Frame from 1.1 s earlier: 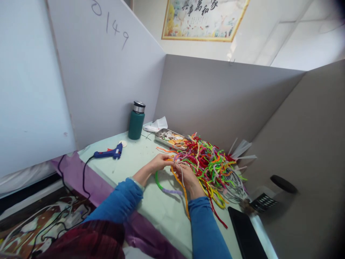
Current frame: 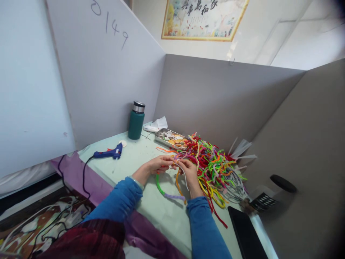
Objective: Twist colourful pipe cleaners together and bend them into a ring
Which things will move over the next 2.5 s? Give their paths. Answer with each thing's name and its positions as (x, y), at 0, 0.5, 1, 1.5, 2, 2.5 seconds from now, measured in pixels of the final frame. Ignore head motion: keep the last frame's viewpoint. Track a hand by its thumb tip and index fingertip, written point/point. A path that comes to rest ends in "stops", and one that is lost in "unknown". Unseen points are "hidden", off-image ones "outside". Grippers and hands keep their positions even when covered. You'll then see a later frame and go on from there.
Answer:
yellow-orange pipe cleaner: (177, 183) (177, 169) (180, 161) (187, 150) (194, 158) (189, 156)
right hand: (178, 161)/(178, 162) (180, 159)/(175, 164) (177, 162)/(176, 162) (177, 162)/(176, 162) (179, 160)/(176, 160) (173, 166)/(171, 167)

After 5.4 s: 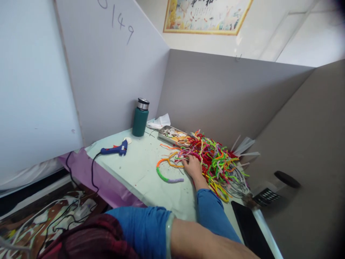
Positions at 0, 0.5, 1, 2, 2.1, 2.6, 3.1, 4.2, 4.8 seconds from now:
hoop wrapped in purple, green and orange pipe cleaners: (158, 166) (158, 166) (158, 166) (159, 173) (159, 171) (158, 170) (166, 172) (166, 171) (162, 177)
yellow-orange pipe cleaner: (172, 164) (172, 164) (172, 164) (174, 165) (174, 163) (188, 174) (192, 187) (200, 153) (196, 150)
right hand: (183, 160)/(187, 156) (183, 160)/(187, 156) (183, 160)/(187, 156) (182, 162)/(180, 164) (183, 160)/(181, 163) (188, 162)/(185, 168) (181, 165)/(179, 170) (190, 162)/(188, 157) (186, 159)/(183, 161)

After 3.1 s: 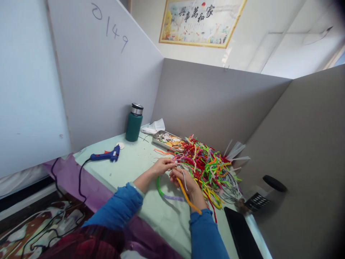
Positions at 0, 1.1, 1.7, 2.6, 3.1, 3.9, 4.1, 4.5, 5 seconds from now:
yellow-orange pipe cleaner: (184, 193) (192, 158) (189, 155) (185, 164) (184, 178) (188, 182) (190, 164) (187, 169) (188, 161)
left hand: (178, 165)/(176, 168) (174, 162)/(172, 164) (177, 174)/(173, 175) (175, 166)/(169, 168) (173, 163)/(169, 166) (173, 162)/(171, 165) (173, 161)/(170, 164) (172, 161)/(170, 164) (174, 167)/(170, 171)
right hand: (173, 170)/(171, 176) (182, 167)/(181, 162) (178, 164)/(176, 167) (173, 170)/(172, 170) (179, 167)/(175, 162) (180, 167)/(178, 164) (184, 166)/(181, 163) (178, 169)/(178, 163) (179, 164)/(177, 165)

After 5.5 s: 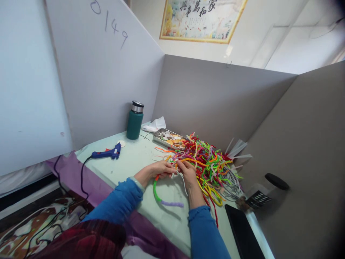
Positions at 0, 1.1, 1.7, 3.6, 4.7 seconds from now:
yellow-orange pipe cleaner: (189, 160) (187, 163) (183, 170) (188, 163) (188, 167)
left hand: (177, 171)/(175, 175) (176, 164)/(170, 167) (175, 164)/(171, 164) unknown
right hand: (179, 162)/(178, 165) (174, 168)/(173, 165) (180, 171)/(177, 158) (182, 162)/(182, 164) (179, 167)/(178, 166)

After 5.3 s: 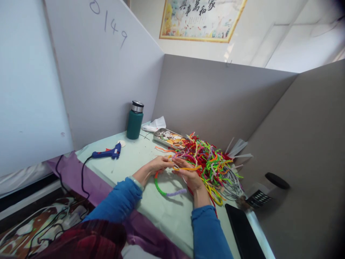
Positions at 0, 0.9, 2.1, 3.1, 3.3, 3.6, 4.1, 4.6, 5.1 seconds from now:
yellow-orange pipe cleaner: (187, 169) (186, 166) (183, 156) (182, 156) (182, 156) (180, 155) (179, 163) (187, 168) (181, 171)
left hand: (175, 164)/(171, 167) (174, 160)/(172, 164) (176, 166)/(174, 170) (177, 168)/(172, 170) (177, 169)/(172, 169) (176, 171)/(171, 170) (176, 165)/(171, 169) (176, 164)/(169, 166) (175, 162)/(169, 163)
right hand: (180, 171)/(177, 159) (177, 166)/(175, 162) (180, 162)/(179, 164) (178, 163)/(178, 163) (179, 162)/(179, 163) (177, 164)/(177, 164) (175, 167)/(174, 164) (180, 170)/(178, 159) (178, 165)/(176, 162)

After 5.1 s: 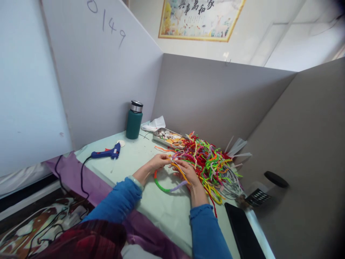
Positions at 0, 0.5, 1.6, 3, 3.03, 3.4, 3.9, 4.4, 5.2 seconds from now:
yellow-orange pipe cleaner: (181, 170) (183, 170) (184, 164) (185, 163) (185, 163) (183, 164) (180, 169) (179, 169) (177, 164)
left hand: (174, 161)/(169, 162) (174, 160)/(170, 161) (174, 160)/(170, 165) (176, 170)/(170, 172) (176, 170)/(170, 172) (175, 167)/(169, 169) (175, 164)/(170, 166) (174, 163)/(169, 162) (173, 157)/(168, 161)
right hand: (177, 165)/(175, 162) (176, 166)/(174, 162) (177, 163)/(175, 162) (176, 163)/(175, 163) (176, 163)/(175, 163) (173, 167)/(173, 167) (180, 164)/(175, 159) (188, 157)/(178, 159) (176, 162)/(174, 163)

